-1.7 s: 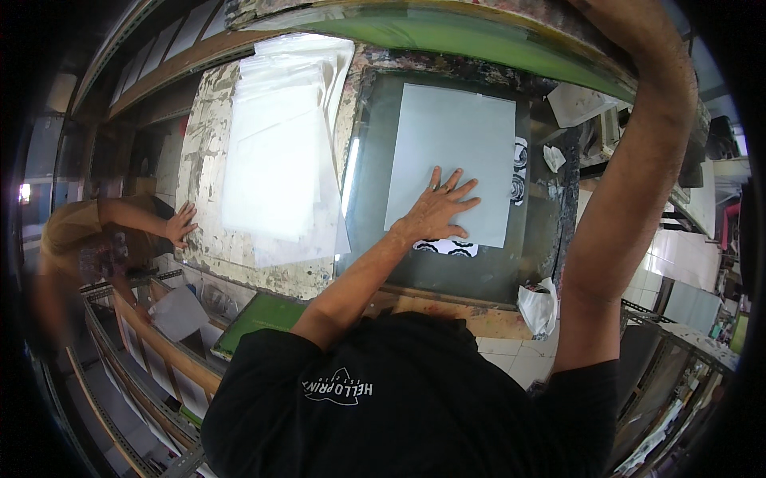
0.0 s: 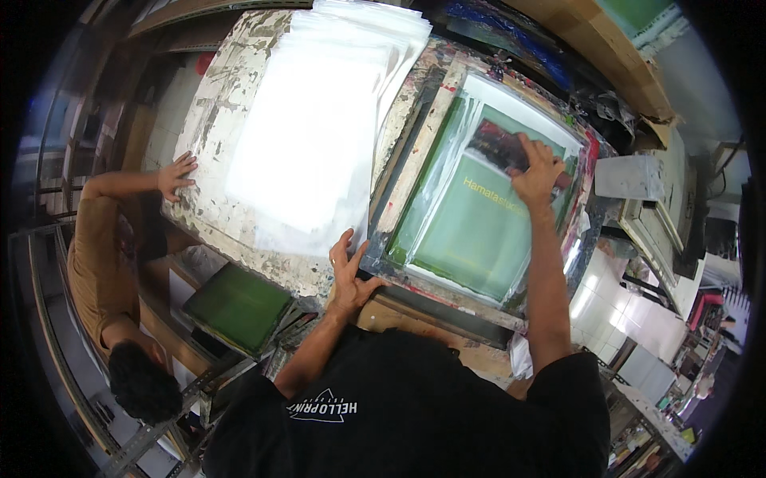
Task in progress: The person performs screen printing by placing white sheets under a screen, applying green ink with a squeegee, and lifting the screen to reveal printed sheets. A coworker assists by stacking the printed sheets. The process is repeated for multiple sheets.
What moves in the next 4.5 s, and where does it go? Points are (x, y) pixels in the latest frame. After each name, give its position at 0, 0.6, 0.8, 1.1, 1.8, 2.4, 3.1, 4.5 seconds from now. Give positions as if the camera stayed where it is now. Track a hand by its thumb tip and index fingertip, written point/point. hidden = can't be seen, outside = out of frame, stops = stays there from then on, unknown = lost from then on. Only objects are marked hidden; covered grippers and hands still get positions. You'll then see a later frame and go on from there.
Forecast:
wooden screen frame with green mesh: (481, 197) (482, 196) (486, 197) (501, 209) (635, 170) (633, 154) (630, 157) (590, 130)
ink-stained squeegee: (515, 155) (528, 119) (516, 169) (484, 272) hidden hidden hidden (692, 106)
translucent white plastic sheet: hidden hidden hidden hidden (553, 261) (528, 226) (569, 269) (500, 214)
left hand: (391, 283)/(368, 241) (390, 283)/(365, 241) (392, 282)/(364, 239) (399, 279)/(357, 232) (458, 107)/(446, 88) (466, 121)/(456, 112) (446, 135)/(425, 103) (427, 228)/(419, 222)
right hand: (513, 170)/(520, 134) (533, 127)/(530, 100) (518, 179)/(511, 152) (490, 304)/(497, 266) (699, 153)/(696, 106) (685, 144)/(695, 107) (689, 140)/(688, 109) (678, 126)/(679, 90)

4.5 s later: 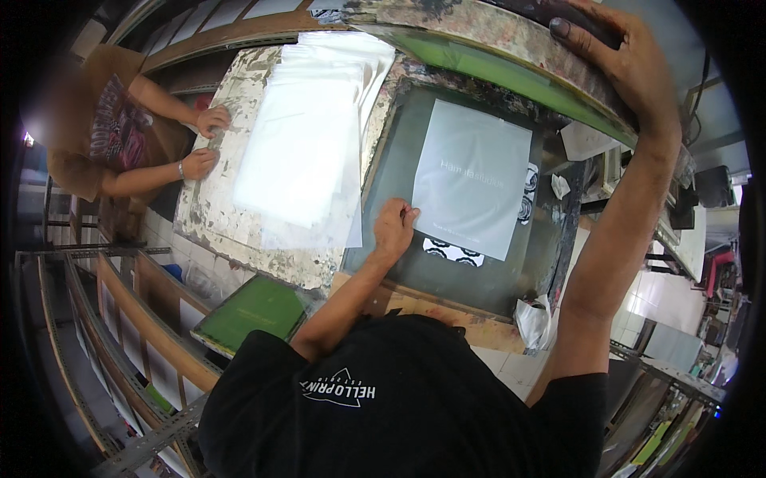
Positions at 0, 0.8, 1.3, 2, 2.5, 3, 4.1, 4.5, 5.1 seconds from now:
wooden screen frame with green mesh: (503, 66) (492, 64) (475, 150) (465, 181) stops
ink-stained squeegee: (586, 20) (546, 26) (483, 193) (473, 178) (482, 86) (489, 89) stops
translucent white plastic sheet: (472, 177) (327, 178) (288, 176) stops
plastic solvent bottle: (586, 140) (586, 140) (586, 140) (586, 140) (586, 140) (586, 140) (564, 152) (562, 150) (597, 132)
small white cloth wad: (559, 186) (559, 186) hidden hidden hidden (565, 189) (494, 152) stops
left hand: (417, 217)/(409, 212) (250, 206)/(240, 187) (400, 230)/(343, 163) (398, 270)/(363, 231) (393, 271)/(361, 235) (395, 267)/(361, 231) stops
right hand: (561, 30)/(564, 11) (550, 52)/(562, 22) (510, 208)/(511, 168) (475, 198)/(469, 158) (485, 101)/(486, 71) (564, 191)/(566, 186) (559, 162)/(549, 141) (556, 161)/(548, 139) (574, 162)/(599, 156)

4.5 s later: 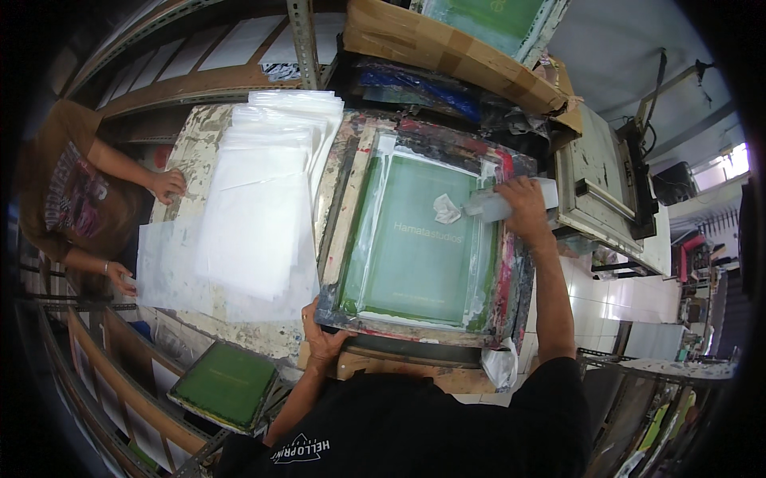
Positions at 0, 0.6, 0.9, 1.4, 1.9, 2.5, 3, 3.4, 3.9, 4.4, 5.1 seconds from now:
plastic solvent bottle: (515, 200) (550, 172) stops
small white cloth wad: (446, 209) (446, 209) (446, 202) (439, 201) (472, 247) (387, 296) (402, 276) (392, 212) (437, 194) (475, 215) (401, 246)
right hand: (509, 209)/(500, 189) (528, 202)/(553, 191) (437, 229)/(442, 202) (424, 210)/(437, 193) (446, 242)/(470, 230) (379, 304)/(389, 281) (383, 287)/(394, 262) (371, 222)/(381, 200) (417, 192)/(431, 179) (458, 208)/(476, 199) (379, 253)/(392, 230)

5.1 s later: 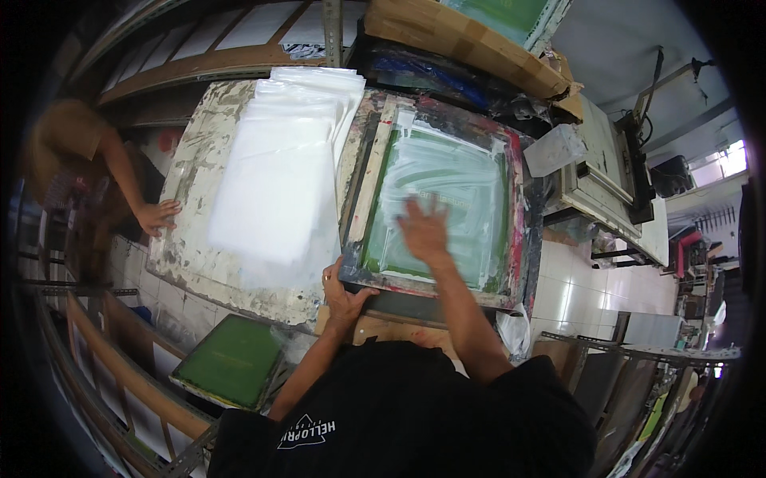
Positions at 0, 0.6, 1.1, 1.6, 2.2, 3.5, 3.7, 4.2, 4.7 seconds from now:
small white cloth wad: (420, 213) (414, 161) (478, 238) (495, 250) (498, 246) (530, 277) (557, 241) (525, 165) hidden
left hand: (379, 291)/(340, 257) (383, 291)/(345, 256) (379, 289)/(339, 256) (377, 280)/(340, 250) (371, 278)/(337, 248) (362, 279)/(329, 251) (354, 287)/(325, 260) (361, 294)/(329, 268) (371, 293)/(342, 265)
right hand: (397, 221)/(409, 200) (395, 168)/(402, 153) (455, 231)/(474, 223) (503, 252)/(502, 244) (500, 248)/(496, 241) (521, 262)/(523, 258) (553, 234)/(557, 231) (522, 166)/(526, 156) (447, 139)/(451, 98)

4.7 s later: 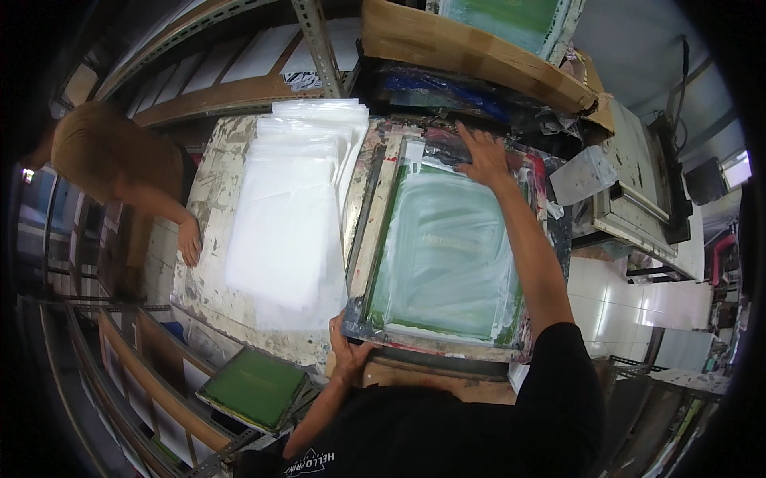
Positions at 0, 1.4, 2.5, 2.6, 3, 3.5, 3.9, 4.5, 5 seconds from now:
wooden screen frame with green mesh: (445, 245) (453, 247) (487, 239) (486, 238) (480, 239) (471, 242) (460, 237) stops
larger crumpled white rag: (518, 376) (518, 376) (539, 360) (538, 360) (554, 365) hidden hidden hidden hidden
left hand: (380, 338)/(351, 309) (372, 335)/(340, 308) (361, 275)/(322, 250) (361, 275)/(322, 250) (358, 277)/(321, 254) (371, 309)/(329, 277) (377, 333)/(332, 296) (378, 348)/(328, 301) (379, 346)/(327, 301)
right hand: (460, 168)/(460, 121) (529, 211)/(544, 177) (541, 359)/(547, 354) (540, 359)/(546, 354) (558, 356)/(563, 346) (488, 295)/(504, 278) (471, 288)/(486, 268) (479, 303)/(492, 284) (469, 313)/(478, 293)

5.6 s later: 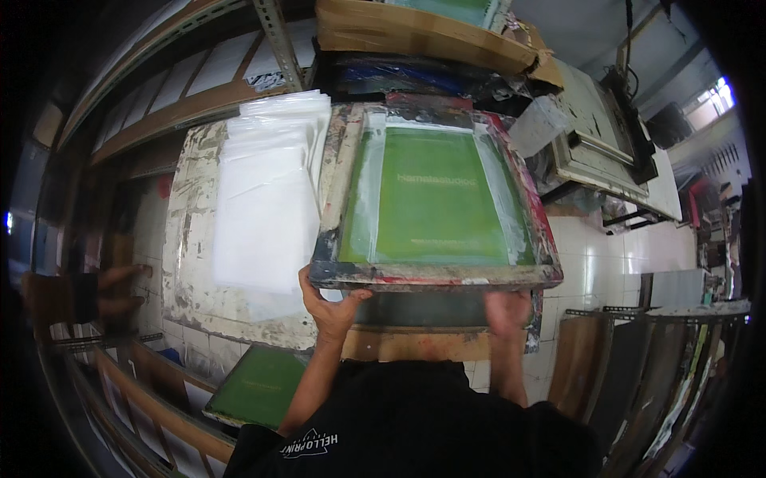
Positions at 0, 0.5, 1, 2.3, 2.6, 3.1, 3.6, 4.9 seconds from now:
wooden screen frame with green mesh: (433, 197) (436, 203) (455, 173) (489, 83) (471, 97) (435, 157) (472, 153) (438, 159)
paper with red checkered border and graphics: hidden hidden hidden (289, 273) (301, 297) (272, 394) (330, 342) (423, 243)
left hand: (373, 288)/(323, 260) (363, 272)/(316, 249) (383, 326)/(317, 305) (305, 269)/(299, 271) (293, 304)/(294, 302) (288, 409)/(276, 408) (408, 370)/(409, 357) (441, 297)/(447, 266)
right hand: (516, 274)/(502, 250) (532, 319)/(537, 302) (547, 224)/(575, 207) (609, 168)/(655, 153) (600, 177)/(645, 169) (545, 208)/(582, 186) (557, 181)/(576, 149) (539, 202)/(571, 172)

